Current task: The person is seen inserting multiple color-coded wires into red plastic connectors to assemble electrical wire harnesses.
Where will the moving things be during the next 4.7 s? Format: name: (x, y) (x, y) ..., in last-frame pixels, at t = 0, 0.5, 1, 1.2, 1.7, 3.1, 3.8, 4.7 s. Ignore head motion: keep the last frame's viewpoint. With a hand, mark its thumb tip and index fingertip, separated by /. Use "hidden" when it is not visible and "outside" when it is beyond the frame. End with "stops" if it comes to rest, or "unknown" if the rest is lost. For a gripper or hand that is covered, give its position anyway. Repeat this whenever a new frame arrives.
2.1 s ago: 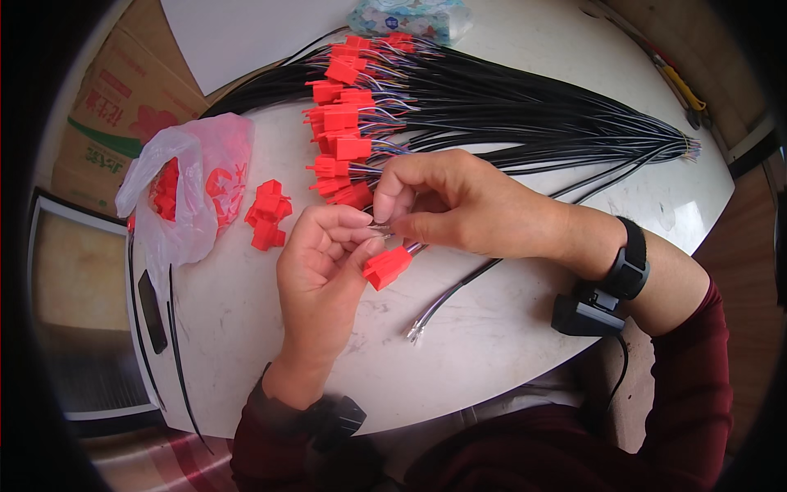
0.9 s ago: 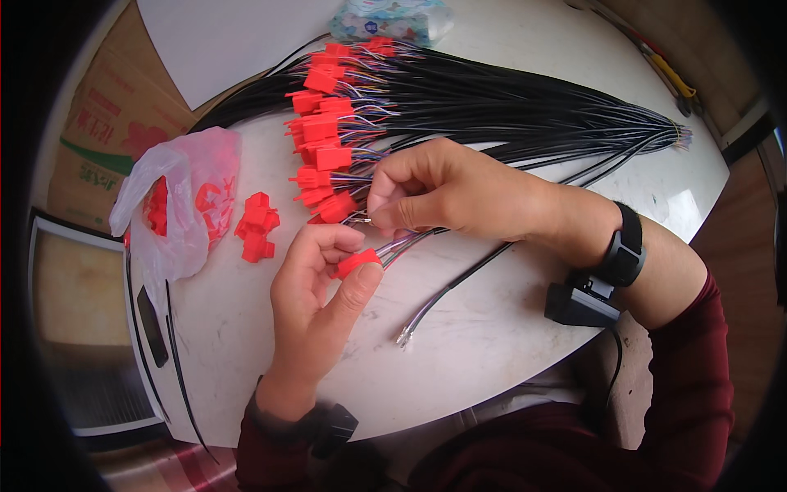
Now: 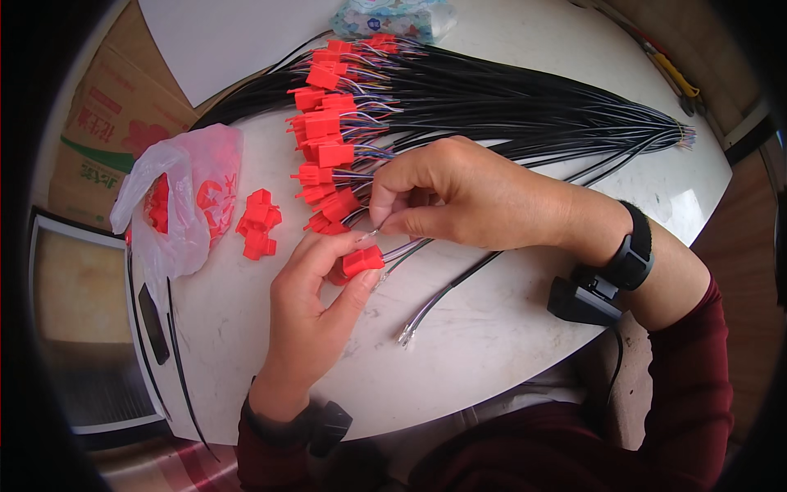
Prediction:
black cable with colored wires: (424, 244) (429, 251) (467, 254) (474, 252) (473, 258) (466, 258) (442, 256) (458, 225)
right hand: (396, 233)/(389, 219) (404, 232)/(404, 217) (430, 230)/(439, 224) (434, 231)/(439, 227) (433, 241)/(442, 236) (408, 244)/(416, 245) (407, 248)/(404, 246) (385, 204)/(388, 214)

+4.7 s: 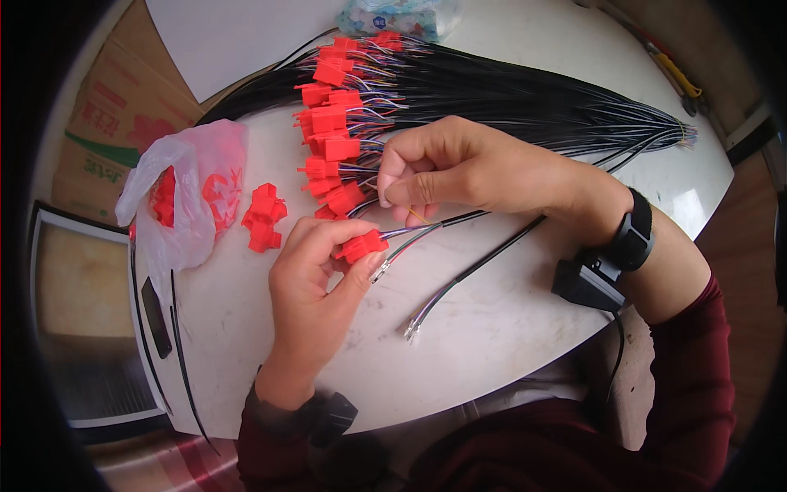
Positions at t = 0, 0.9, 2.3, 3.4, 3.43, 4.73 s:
black cable with colored wires: (462, 218) (419, 248) (408, 244) (416, 246) stops
right hand: (390, 196)/(393, 207) (415, 227)/(418, 215) (413, 226)/(416, 221) (407, 232)/(404, 225) (406, 234)/(403, 226) (417, 243)/(404, 231)

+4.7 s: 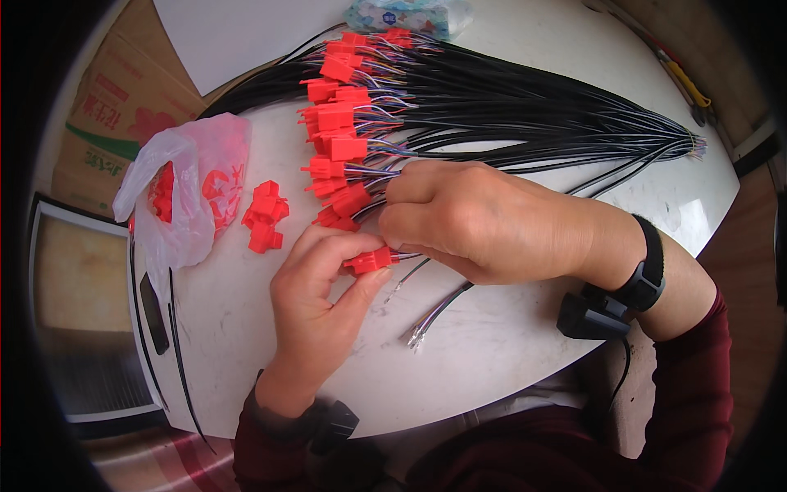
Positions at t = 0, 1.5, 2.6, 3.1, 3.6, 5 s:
red plastic connector: (371, 260) (366, 258) (362, 228) (359, 226) (361, 219) (357, 209)
black cable with colored wires: (421, 258) (418, 261) (422, 226) (431, 227) (428, 234) (436, 210)
left hand: (384, 269)/(375, 244) (379, 268)/(370, 241) (366, 261)/(358, 243) (381, 262)/(383, 254) (381, 255)/(386, 245) (357, 250)/(335, 210)
right hand: (425, 250)/(412, 238) (406, 244)/(410, 232) (408, 209)/(406, 207) (410, 211)/(397, 208) (412, 226)/(399, 217) (409, 241)/(405, 227)

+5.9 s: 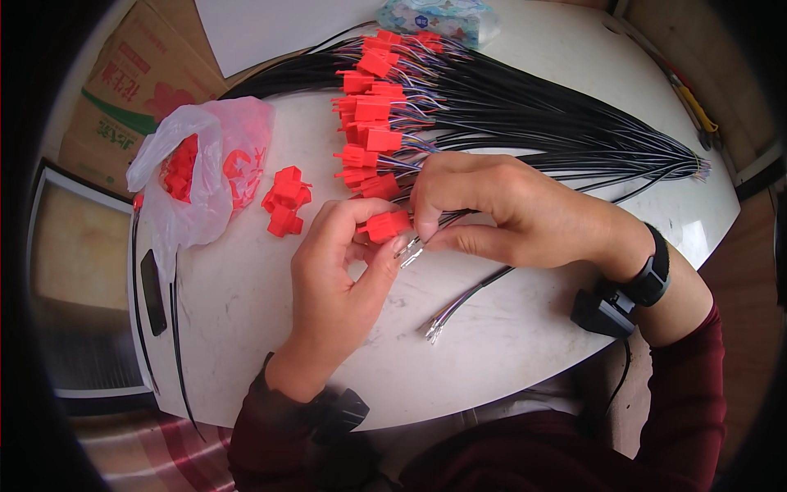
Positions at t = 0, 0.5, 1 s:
black cable with colored wires: (460, 214) (497, 197) (435, 243)
right hand: (442, 243)/(437, 229) (440, 212)/(438, 199) (439, 233)/(431, 220)

